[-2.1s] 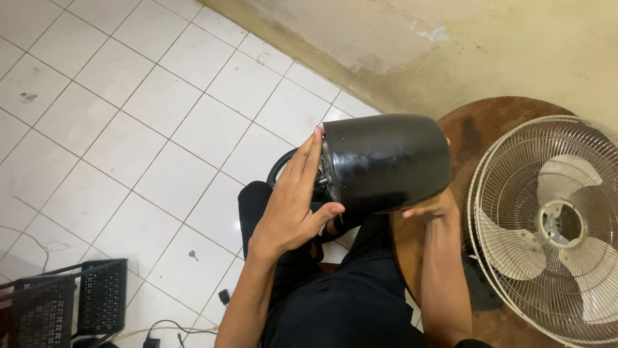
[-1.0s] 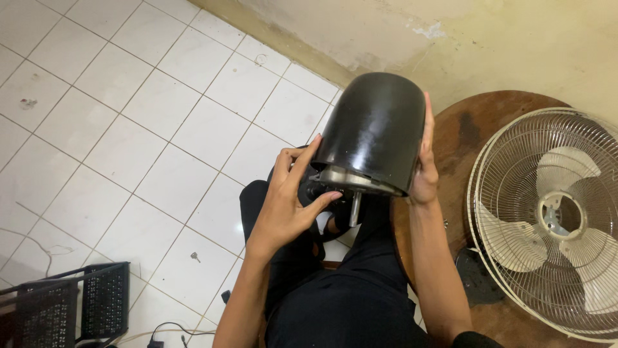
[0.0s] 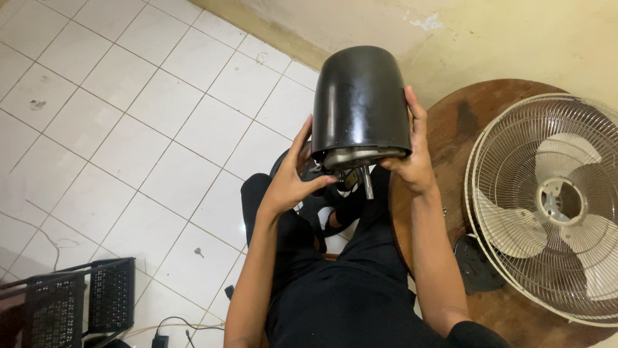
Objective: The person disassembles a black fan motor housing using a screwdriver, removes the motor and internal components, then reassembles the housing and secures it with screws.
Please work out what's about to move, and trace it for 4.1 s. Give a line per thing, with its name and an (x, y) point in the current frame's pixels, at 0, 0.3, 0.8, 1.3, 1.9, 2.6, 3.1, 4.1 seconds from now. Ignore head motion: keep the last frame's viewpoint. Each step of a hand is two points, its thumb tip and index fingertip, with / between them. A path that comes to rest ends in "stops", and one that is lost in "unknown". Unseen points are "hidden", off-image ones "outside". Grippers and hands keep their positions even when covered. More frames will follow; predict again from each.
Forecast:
left hand: (338, 183)/(311, 116) (328, 170)/(328, 147) (335, 177)/(333, 175) (327, 160)/(326, 160) (323, 145)/(322, 131) (332, 166)/(318, 75) (351, 172)/(315, 75) (373, 154)/(345, 74)
right hand: (383, 168)/(410, 89) (433, 135)/(419, 83) (359, 125)/(361, 59) (365, 116)/(362, 59) (364, 125)/(363, 64) (370, 173)/(392, 74) (358, 168)/(380, 90) (374, 146)/(405, 86)

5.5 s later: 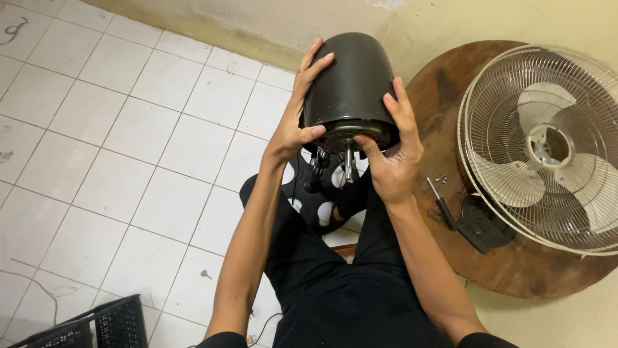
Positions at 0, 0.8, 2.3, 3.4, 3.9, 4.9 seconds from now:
black fan motor housing: (351, 89) (336, 90) (346, 88) (337, 84) (336, 83) (337, 92)
left hand: (326, 132)/(329, 58) (348, 138)/(319, 86) (348, 138)/(321, 90) (352, 145)/(338, 73) (337, 129)/(332, 79) (347, 88)/(345, 37)
right hand: (353, 136)/(384, 96) (355, 132)/(370, 87) (447, 26)/outside (345, 147)/(340, 92) (339, 148)/(340, 107) (357, 143)/(368, 94)

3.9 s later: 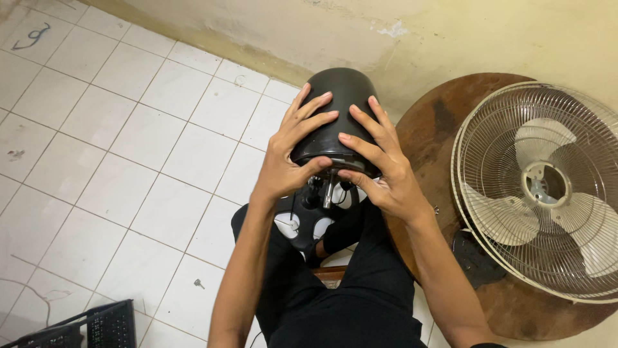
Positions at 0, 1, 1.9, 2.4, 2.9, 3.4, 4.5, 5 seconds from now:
round black cover plate: (477, 258) (477, 258) (477, 258) (477, 258) (477, 258) (477, 258) (466, 249) (465, 243)
left hand: (337, 163)/(334, 114) (349, 122)/(349, 75) (340, 169)/(341, 118) (344, 169)/(340, 120) (345, 168)/(343, 119) (342, 171)/(341, 123) (344, 147)/(332, 109) (347, 152)/(330, 111)
right hand: (339, 178)/(341, 141) (357, 173)/(369, 127) (357, 166)/(370, 126) (359, 168)/(368, 127) (400, 128)/(400, 77) (378, 156)/(356, 122) (451, 250)/(491, 256) (438, 241)/(495, 246)

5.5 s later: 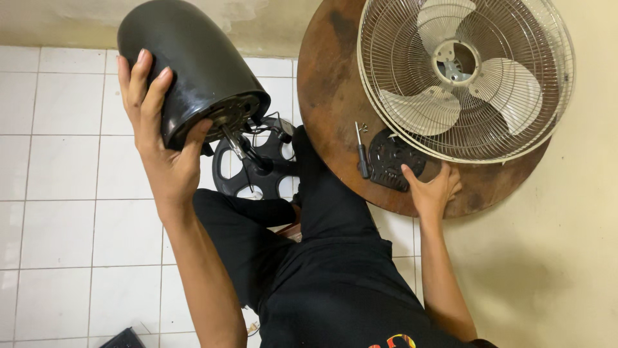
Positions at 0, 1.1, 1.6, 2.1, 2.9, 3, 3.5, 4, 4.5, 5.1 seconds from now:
black fan motor housing: (193, 72) (201, 70) (201, 78) (204, 74) (183, 72) (180, 74) (181, 73) (178, 73) (181, 74) (167, 77)
round black cover plate: (396, 159) (404, 166) (399, 169) (405, 170) (330, 192) (300, 185) (233, 168) (223, 153) (221, 154) (216, 152)
left hand: (221, 120)/(175, 81) (230, 119)/(186, 83) (226, 121)/(181, 87) (227, 117)/(183, 84) (214, 120)/(173, 79) (214, 123)/(170, 77) (223, 125)/(179, 77) (221, 127)/(176, 78) (218, 132)/(183, 81) (179, 157)/(181, 86)
right hand: (404, 169)/(446, 157) (388, 194)/(436, 164) (370, 184)/(424, 143) (377, 187)/(429, 146) (324, 247)/(342, 141) (294, 246)/(318, 128) (217, 220)/(272, 137) (207, 202)/(270, 128) (205, 197)/(269, 132) (197, 191)/(263, 123)

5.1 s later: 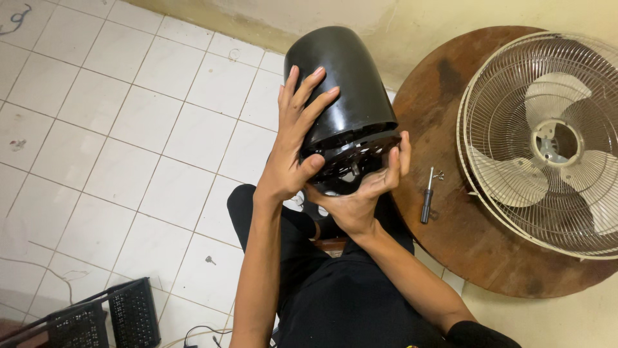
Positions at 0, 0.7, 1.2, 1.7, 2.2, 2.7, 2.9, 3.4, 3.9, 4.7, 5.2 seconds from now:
black fan motor housing: (338, 89) (341, 92) (344, 91) (341, 91) (338, 89) (334, 94) (332, 99) (330, 102) (346, 106) stops
round black cover plate: (352, 162) (353, 154) (355, 154) (353, 151) (351, 144) (340, 149) (326, 153) (311, 154) (319, 168) (318, 164) (325, 165)
left hand: (326, 158)/(336, 97) (348, 156)/(337, 98) (352, 162)/(339, 97) (343, 141)/(340, 95) (342, 142)/(336, 94) (297, 146)/(324, 97) (281, 129)/(317, 99) (272, 93)/(296, 85) (348, 113)/(355, 75) (324, 106)/(345, 78) (327, 104)/(344, 77)
right hand: (299, 186)/(396, 150) (295, 175)/(391, 135) (298, 174)/(388, 139) (295, 171)/(383, 134) (357, 153)/(395, 95) (378, 170)/(367, 56) (364, 176)/(371, 65) (335, 174)/(371, 79) (315, 185)/(383, 95) (316, 175)/(382, 103) (324, 174)/(382, 98)

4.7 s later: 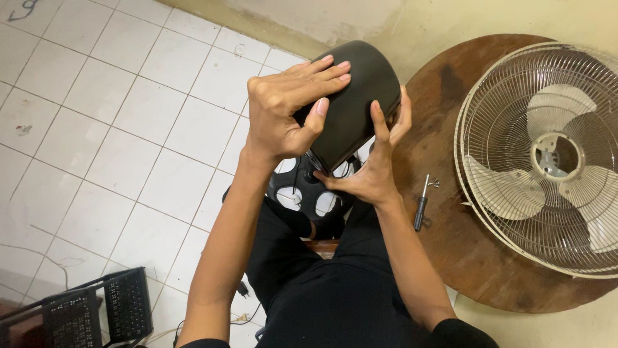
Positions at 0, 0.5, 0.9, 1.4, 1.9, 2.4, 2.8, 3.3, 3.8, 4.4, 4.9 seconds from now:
black fan motor housing: (346, 102) (345, 101) (333, 98) (337, 95) (339, 93) (338, 98) (345, 98) (345, 93) (349, 97) (353, 99) (345, 96)
round black cover plate: (313, 160) (320, 162) (317, 149) (343, 148) (352, 145) (352, 151) (358, 151) (369, 140) (372, 142) (379, 145) (372, 142)
left hand: (321, 103)/(343, 76) (324, 101)/(342, 76) (262, 132)/(309, 47) (317, 161)/(316, 40) (338, 160)/(303, 46) (316, 176)/(304, 54) (324, 185)/(308, 63) (346, 174)/(299, 78) (348, 170)/(299, 82) (350, 180)/(304, 89) (346, 165)/(297, 84)
right hand: (311, 173)/(378, 103) (319, 172)/(379, 98) (348, 173)/(384, 79) (375, 162)/(376, 56) (386, 159)/(364, 30) (391, 155)/(366, 37) (396, 154)/(373, 39) (410, 129)/(361, 30) (399, 134)/(368, 46) (373, 43)/(349, 49) (371, 49)/(345, 47)

